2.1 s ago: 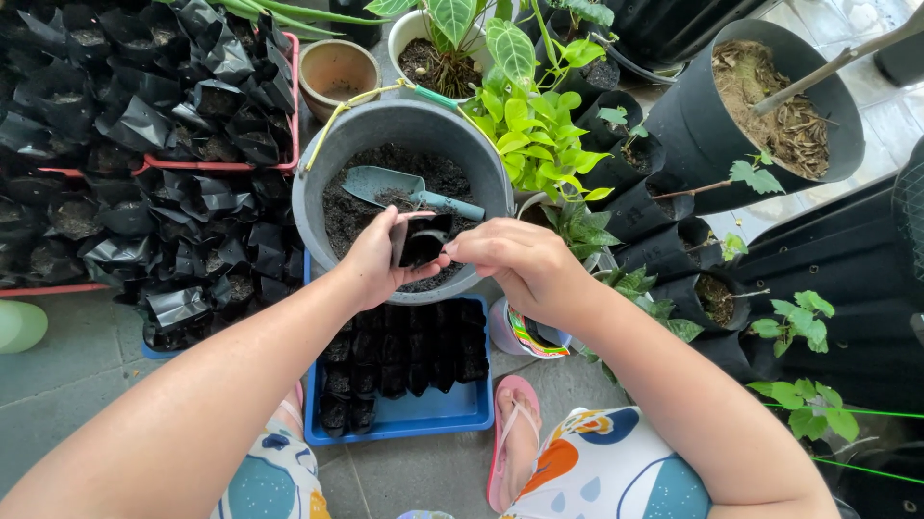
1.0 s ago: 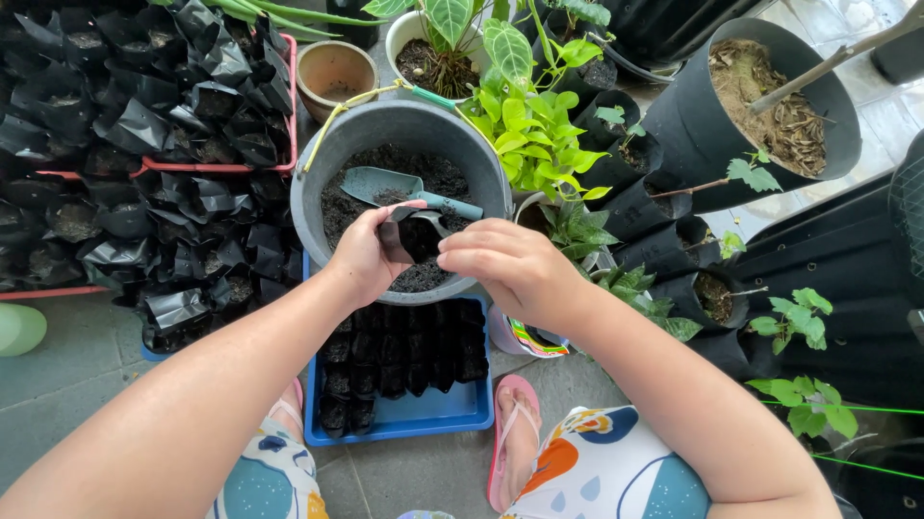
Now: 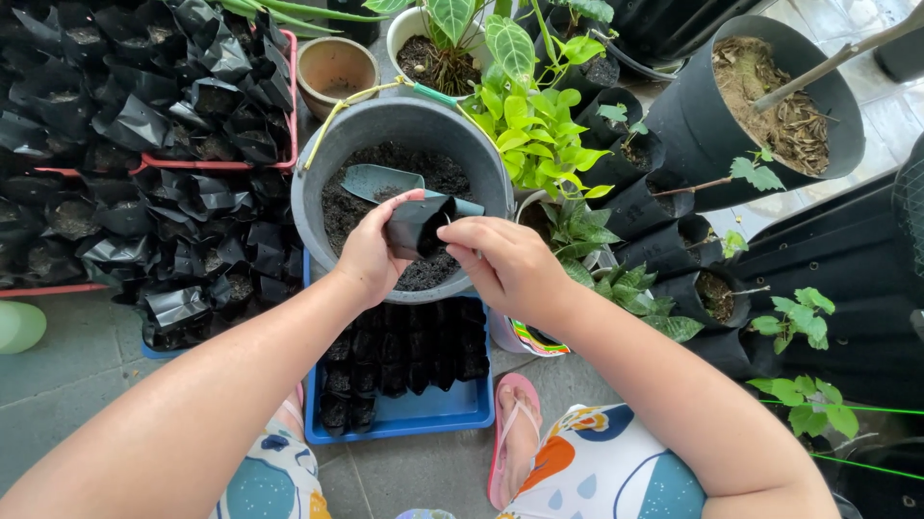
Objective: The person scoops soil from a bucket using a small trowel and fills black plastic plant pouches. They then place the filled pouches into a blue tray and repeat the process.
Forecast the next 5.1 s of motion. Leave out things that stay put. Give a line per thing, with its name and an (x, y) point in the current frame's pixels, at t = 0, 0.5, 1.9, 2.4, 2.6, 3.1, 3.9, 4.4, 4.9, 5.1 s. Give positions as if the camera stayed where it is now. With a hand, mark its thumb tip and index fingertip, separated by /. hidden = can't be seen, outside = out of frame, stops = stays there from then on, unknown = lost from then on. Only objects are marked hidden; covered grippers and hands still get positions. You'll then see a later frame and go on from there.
small metal spoon: (440, 212) (442, 212) (466, 230) (470, 241) (465, 236) (460, 211) (428, 238) (435, 220) (428, 220) (421, 234)
left hand: (387, 203)/(418, 189) (397, 209)/(430, 203) (397, 204)/(429, 191) (402, 205)/(433, 190) (398, 205)/(429, 188) (401, 203)/(430, 198) (392, 201)/(431, 208) (399, 213)/(430, 221) (395, 209)/(424, 221) (391, 207)/(420, 216)
right hand: (458, 242)/(442, 236) (505, 213)/(491, 200) (519, 207)/(505, 180) (509, 184)/(503, 186) (505, 180)/(494, 180) (513, 184)/(496, 170) (486, 245)/(453, 237) (481, 242)/(451, 232) (465, 260)/(438, 257) (463, 270)/(436, 267)

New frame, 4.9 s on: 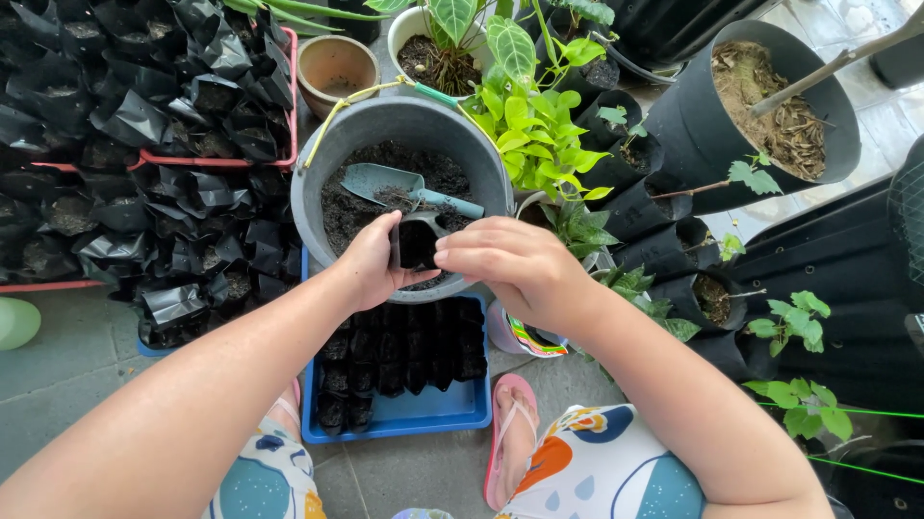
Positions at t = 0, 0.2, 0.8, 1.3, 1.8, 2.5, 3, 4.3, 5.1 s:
small metal spoon: (429, 221) (422, 235) (440, 227) (459, 226) (464, 225) (447, 208) (449, 216) (458, 225) (476, 245)
left hand: (394, 209)/(423, 222) (390, 207)/(419, 216) (388, 204)/(424, 202) (379, 202)/(416, 189) (386, 202)/(425, 197) (388, 200)/(427, 207) (390, 206)/(428, 216) (388, 197)/(420, 189) (397, 201)/(432, 189)
right hand: (466, 262)/(439, 258) (464, 272)/(437, 268) (471, 253)/(439, 249) (483, 220)/(468, 214) (513, 182)/(493, 190) (483, 231)/(464, 227) (510, 211)/(487, 205) (510, 221)/(488, 210) (527, 168)/(526, 175)

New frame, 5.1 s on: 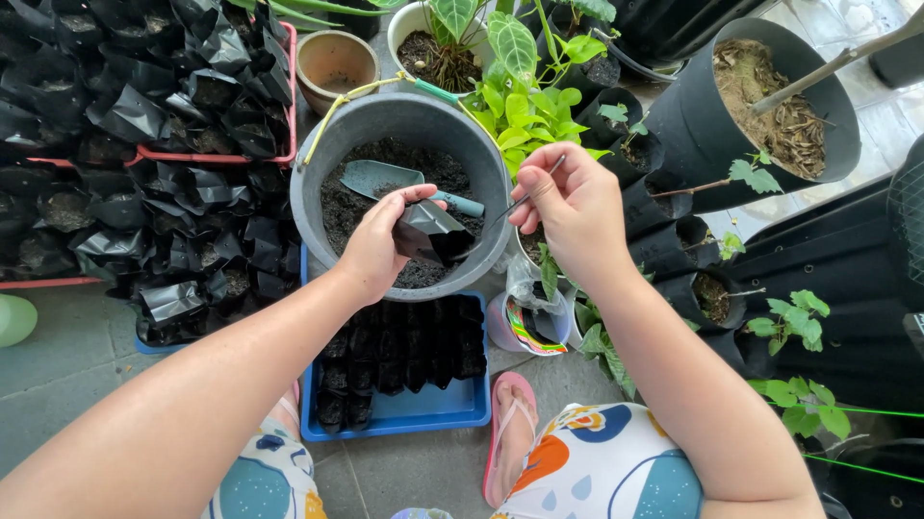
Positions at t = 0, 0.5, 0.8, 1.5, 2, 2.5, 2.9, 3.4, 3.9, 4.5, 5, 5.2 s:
black plastic plant pouch: (432, 234) (424, 225) (424, 224) (421, 229) (425, 231) (424, 234) (423, 234) (424, 230) (422, 239) (416, 240) (381, 223) (370, 228)
small metal spoon: (478, 241) (467, 219) (465, 214) (444, 210) (441, 214) (443, 211) (444, 211) (451, 202) (434, 225) (441, 221) (460, 178) (428, 231)
left hand: (398, 196)/(433, 185) (392, 192)/(425, 178) (393, 192)/(432, 182) (384, 191)/(425, 201) (391, 192)/(430, 199) (402, 204)/(431, 208) (398, 207)/(430, 211) (398, 205)/(429, 213) (397, 207)/(425, 215) (392, 201)/(428, 207) (344, 191)/(381, 192) (339, 194)/(381, 191)
right hand: (529, 164)/(528, 171) (513, 175)/(503, 186) (515, 184)/(500, 192) (494, 213)/(473, 216) (498, 237)/(472, 232) (496, 234)/(463, 223) (506, 235)/(472, 218) (501, 232)/(470, 212) (475, 256)/(443, 247) (488, 239)/(456, 227) (527, 195)/(504, 182) (456, 233)/(443, 230)

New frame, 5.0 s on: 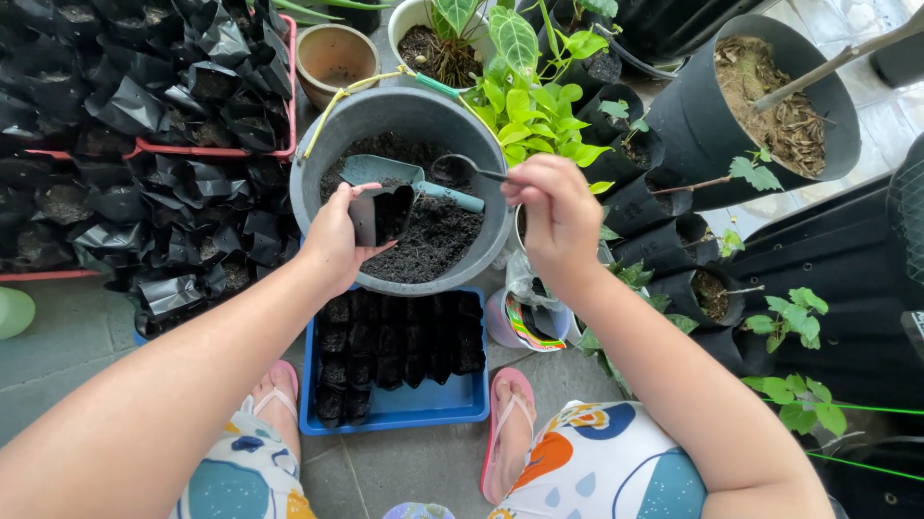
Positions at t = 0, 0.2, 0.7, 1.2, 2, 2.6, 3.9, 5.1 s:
black plastic plant pouch: (381, 215) (370, 220) (365, 214) (372, 202) (438, 230) (440, 248) (408, 402) (377, 399)
small metal spoon: (461, 169) (429, 223) hidden hidden hidden hidden hidden hidden
left hand: (344, 183)/(381, 183) (339, 186)/(381, 183) (331, 183)/(372, 176) (336, 179)/(366, 173) (429, 210)/(425, 204) (420, 240)/(421, 234) (385, 415)/(398, 399) (352, 369)/(354, 367)
right hand: (529, 186)/(505, 172) (457, 225)/(444, 222) (433, 269)/(426, 265) (405, 237)/(396, 202) (455, 244)/(455, 247) (461, 262)/(465, 264) (425, 409)/(428, 412) (386, 397)/(401, 385)

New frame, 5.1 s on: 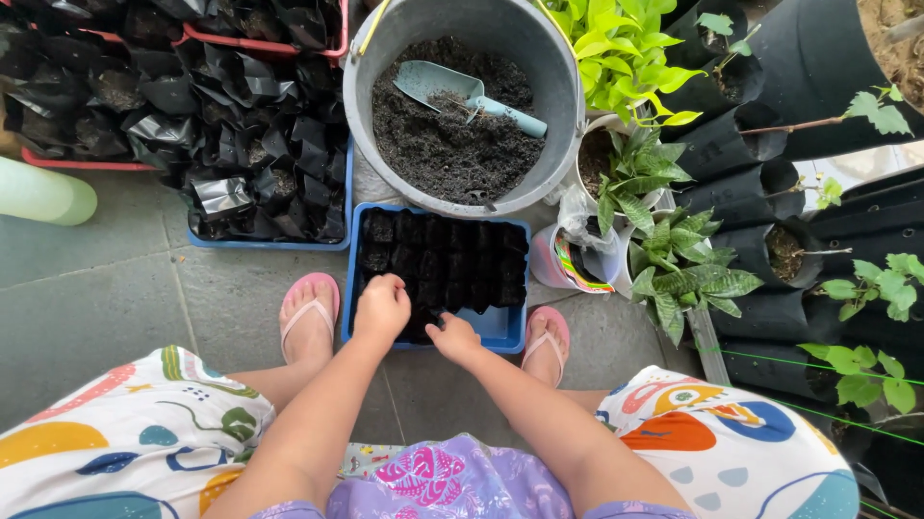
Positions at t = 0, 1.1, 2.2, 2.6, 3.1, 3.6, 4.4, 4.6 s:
black plastic plant pouch: (419, 326) hidden (453, 359) stops
black plastic plant pouch: hidden (588, 250) (599, 189) (597, 181) (585, 183) (573, 181) (537, 160) (532, 166)
left hand: (398, 292)/(400, 290) (482, 282)/(482, 273) (520, 185)/(537, 158) (551, 177)/(557, 163) (536, 193)/(559, 165) (530, 200)/(578, 150) (519, 170)/(527, 144) (516, 176)/(525, 153)
right hand: (428, 325)/(442, 316) (595, 270)/(594, 245) (664, 160)/(649, 152) (662, 152)/(650, 147) (636, 160)/(628, 157) (607, 151)/(601, 147) (531, 183)/(541, 145) (543, 178)/(543, 148)

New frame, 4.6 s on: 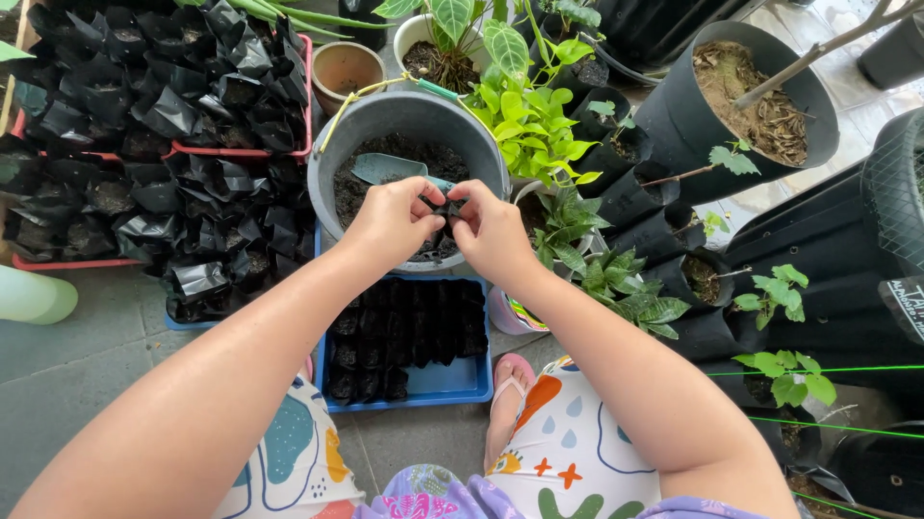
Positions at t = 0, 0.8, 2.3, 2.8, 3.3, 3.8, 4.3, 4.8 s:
black plastic plant pouch: (446, 215) (440, 234) (457, 319) (447, 346) (439, 364) (442, 350) (438, 359) (438, 350)
left hand: (433, 223)/(439, 205) (421, 231)/(411, 236) (440, 319)/(430, 319) (435, 355)/(418, 348) (411, 386)/(401, 381) (403, 364)/(402, 360) (392, 364)/(394, 364) (387, 358)/(395, 353)
right hand: (457, 224)/(452, 201) (456, 240)/(446, 216) (477, 328)/(466, 325) (474, 365)/(471, 357) (468, 394)/(468, 382) (470, 369)/(468, 357) (469, 377)/(469, 368) (466, 368)/(469, 363)

